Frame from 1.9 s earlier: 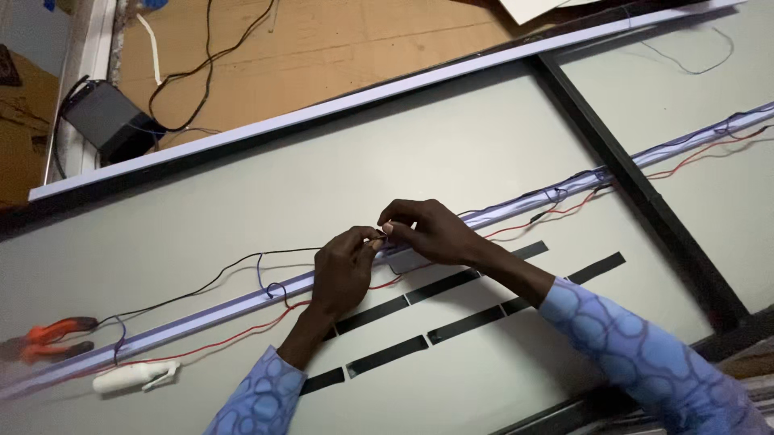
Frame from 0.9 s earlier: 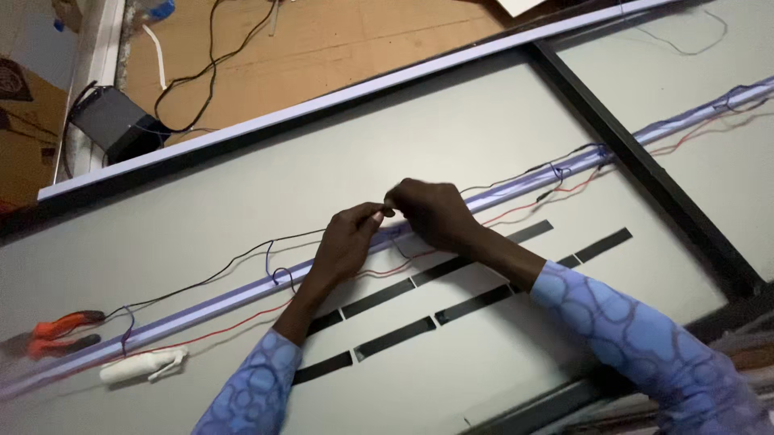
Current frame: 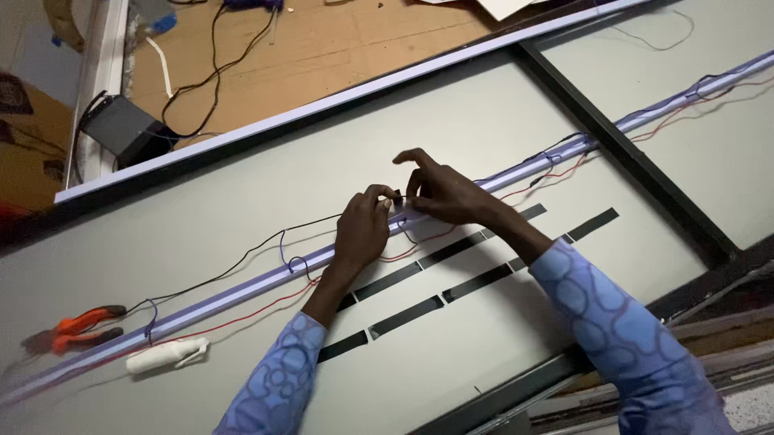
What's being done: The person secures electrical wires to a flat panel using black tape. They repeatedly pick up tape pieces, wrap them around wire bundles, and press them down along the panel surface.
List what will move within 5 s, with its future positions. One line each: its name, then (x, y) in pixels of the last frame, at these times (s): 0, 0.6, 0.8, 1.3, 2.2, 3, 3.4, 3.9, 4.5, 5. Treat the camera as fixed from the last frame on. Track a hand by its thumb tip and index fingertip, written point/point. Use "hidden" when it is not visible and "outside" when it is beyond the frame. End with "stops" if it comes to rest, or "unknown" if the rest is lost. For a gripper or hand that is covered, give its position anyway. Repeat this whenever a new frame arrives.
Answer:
black electrical tape strip: (397, 199) (394, 199) (394, 203) (398, 188) (396, 191) (401, 184) (400, 193) (405, 201) (405, 203) (401, 189)
left hand: (386, 201)/(392, 195) (384, 196)/(397, 195) (387, 196)/(400, 195) (390, 197)/(400, 199) (393, 195)/(394, 192) (394, 192)/(399, 190) (400, 194)/(399, 192) (396, 205)/(396, 193) (399, 203)/(395, 203) (393, 193)/(397, 193)
right hand: (410, 202)/(396, 166) (403, 193)/(396, 186) (400, 200)/(396, 194) (407, 189)/(403, 183) (403, 189)/(397, 160) (397, 172)/(394, 174) (403, 180)/(400, 150) (407, 193)/(413, 207) (417, 197)/(413, 202) (409, 187)/(404, 189)

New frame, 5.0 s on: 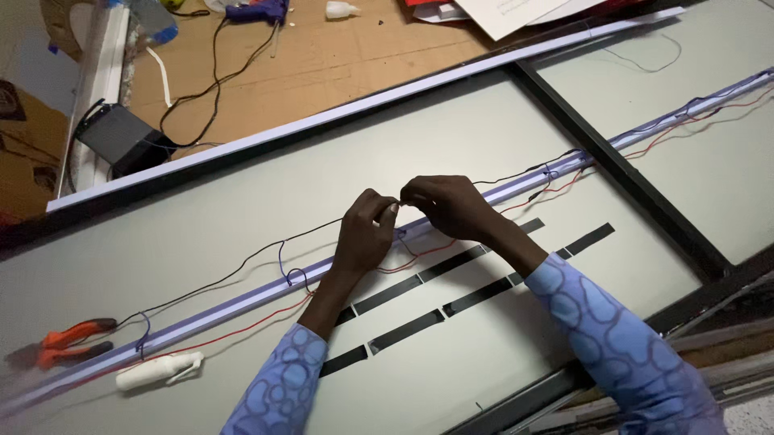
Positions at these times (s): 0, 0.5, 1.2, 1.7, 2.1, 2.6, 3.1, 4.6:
left hand: (395, 205)/(398, 205) (399, 208)/(399, 196) (403, 213)/(398, 210) (396, 219)/(401, 209) (402, 209)/(397, 213) (394, 198)/(398, 202) (386, 216)/(390, 191) (398, 204)/(402, 206)
right hand: (410, 200)/(406, 202) (405, 195)/(400, 194) (408, 208)/(405, 210) (410, 208)/(405, 217) (407, 209)/(403, 222) (406, 207)/(402, 196) (408, 202)/(409, 205) (413, 211)/(419, 215)

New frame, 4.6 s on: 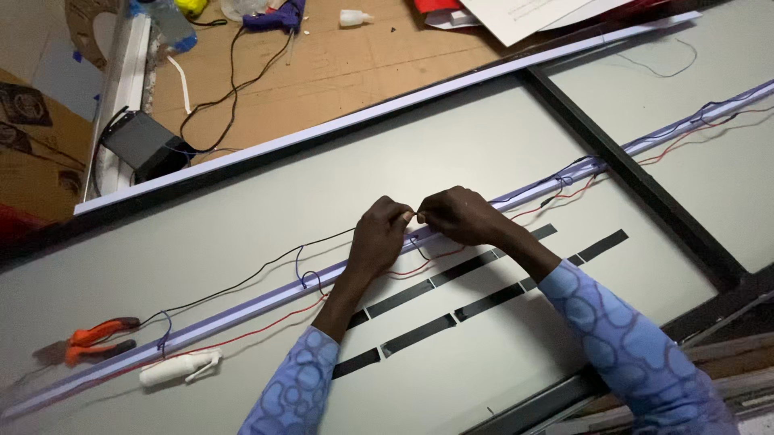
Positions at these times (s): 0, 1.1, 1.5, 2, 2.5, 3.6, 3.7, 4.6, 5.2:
long black wire: (412, 215) (411, 201) (414, 214) (412, 211) (412, 213) (395, 220) stops
left hand: (409, 211)/(413, 213) (404, 223)/(402, 227) (408, 220)/(404, 226) (410, 219)/(408, 216) stops
right hand: (424, 218)/(430, 222) (426, 223)/(425, 225) (429, 228)/(426, 228) (446, 266)/(441, 269) (436, 276)/(440, 269) (388, 314)/(385, 300) (389, 312)/(384, 299) (379, 318)/(369, 293) (383, 318)/(371, 306)

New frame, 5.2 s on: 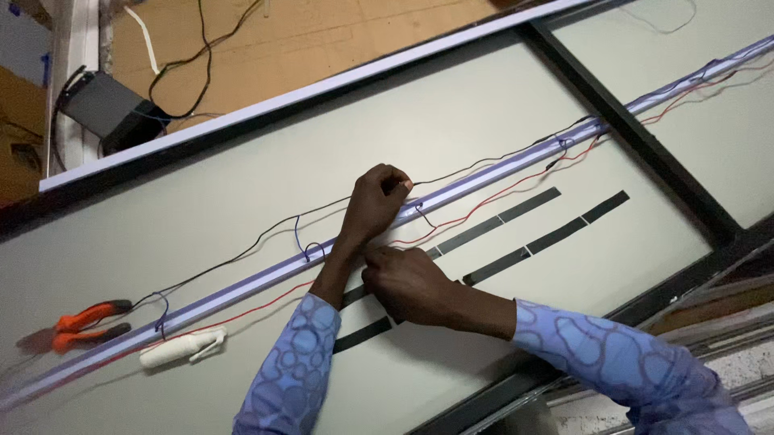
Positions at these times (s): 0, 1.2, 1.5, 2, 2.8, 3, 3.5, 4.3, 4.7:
black electrical tape strip: (353, 295) (422, 176) (418, 161) (418, 171) (423, 184) (420, 183) (417, 173) (446, 151) (416, 179)
long black wire: (412, 184) (439, 182) stops
long red wire: (434, 227) (434, 227) (434, 227) (434, 227) (434, 227) (434, 227) (434, 227) (426, 199) (408, 174)
left hand: (408, 183)/(409, 183) (419, 188)/(419, 164) (416, 164)/(413, 162) (420, 181)/(420, 175) (427, 196)/(422, 151) (424, 187)/(421, 157) (427, 180)/(425, 177) (415, 206)/(422, 198) (399, 182)/(399, 175)
right hand: (387, 287)/(374, 275) (429, 167)/(426, 175) (429, 157)/(426, 158) (428, 171)/(414, 180) (426, 191)/(428, 183) (425, 189)/(419, 177) (426, 173)/(421, 150) (445, 148)/(442, 139) (423, 183)/(418, 177)

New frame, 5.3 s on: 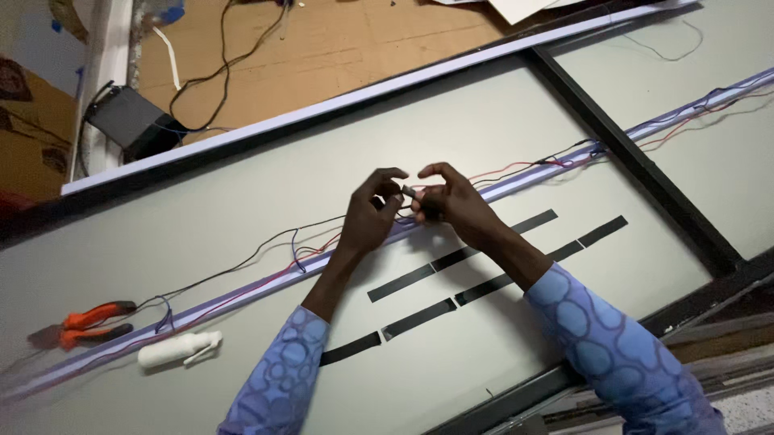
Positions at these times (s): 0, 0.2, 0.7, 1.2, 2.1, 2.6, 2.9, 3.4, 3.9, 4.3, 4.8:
left hand: (399, 196)/(406, 175) (401, 197)/(411, 182) (402, 190)/(406, 190) (398, 198)/(399, 190) (408, 197)/(405, 182) (406, 197)/(410, 180) (406, 195)/(404, 176) (405, 195)/(405, 178) (408, 197)/(408, 180) (405, 192)/(408, 186) (400, 189)/(403, 185)
right hand: (418, 194)/(417, 176) (421, 198)/(419, 182) (405, 218)/(418, 191) (408, 199)/(406, 204) (408, 191)/(409, 189) (407, 193)/(409, 191) (410, 189)/(409, 192) (412, 189)/(410, 189) (410, 191)/(407, 191) (410, 189)/(407, 190) (430, 187)/(430, 170)

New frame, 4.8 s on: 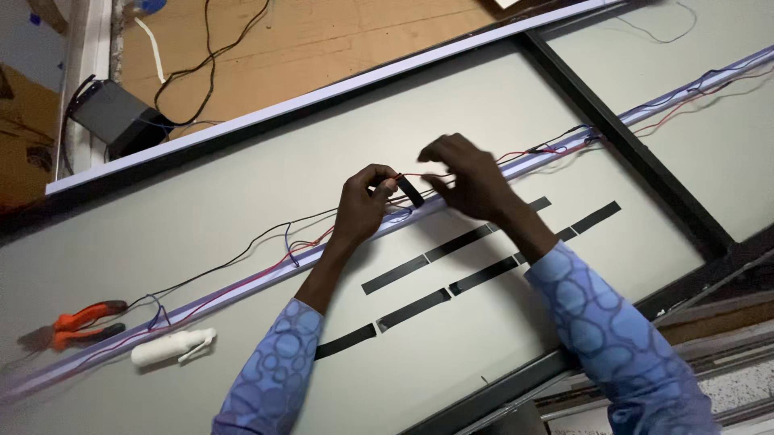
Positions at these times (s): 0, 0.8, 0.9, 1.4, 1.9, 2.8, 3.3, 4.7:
long red wire: (402, 175) (403, 181) (404, 182) (412, 181) (414, 184) (413, 178) stops
left hand: (393, 180)/(396, 176) (397, 189)/(408, 181) (399, 188)/(407, 187) (401, 194)/(414, 187) (405, 189)/(413, 186) (402, 189)/(413, 187) (399, 196)/(405, 188) (406, 185)/(415, 186)
right hand: (423, 177)/(422, 160) (415, 188)/(408, 181) (415, 180)/(408, 178) (420, 176)/(411, 176) (419, 177)/(414, 138) (414, 168)/(417, 172) (416, 171)/(414, 170) (413, 185)/(412, 184)

